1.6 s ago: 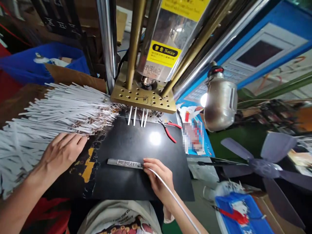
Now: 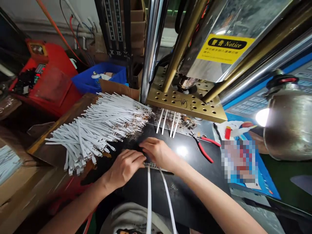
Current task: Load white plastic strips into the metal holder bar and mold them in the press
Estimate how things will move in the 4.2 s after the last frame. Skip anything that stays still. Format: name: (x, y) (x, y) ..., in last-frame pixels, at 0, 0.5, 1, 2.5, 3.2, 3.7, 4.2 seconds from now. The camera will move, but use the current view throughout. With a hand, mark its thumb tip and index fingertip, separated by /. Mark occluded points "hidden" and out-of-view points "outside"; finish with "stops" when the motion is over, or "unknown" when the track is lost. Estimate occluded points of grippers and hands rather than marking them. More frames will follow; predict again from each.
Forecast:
metal holder bar: (152, 166) (148, 165) (149, 164) hidden (166, 133) hidden hidden
white plastic strip: (168, 198) (168, 198) (168, 198) hidden (176, 166) (176, 124) (178, 125)
white plastic strip: (149, 198) (147, 198) (147, 198) hidden (155, 156) (166, 120) (166, 122)
white plastic strip: hidden (132, 136) (201, 206) hidden (174, 166) (175, 125) (177, 126)
white plastic strip: hidden hidden (112, 165) hidden (148, 153) (160, 119) (161, 121)
metal holder bar with molded strips: (170, 115) (170, 115) (170, 115) (182, 112) (157, 171) hidden hidden
left hand: (141, 160)/(145, 158) (125, 137)/(125, 139) (125, 135)/(128, 126) unknown
right hand: (146, 149)/(140, 149) (150, 144)/(149, 146) (168, 170)/(164, 171) (204, 111)/(194, 109) (186, 146)/(182, 134) (193, 99)/(191, 97) (182, 106)/(177, 103)

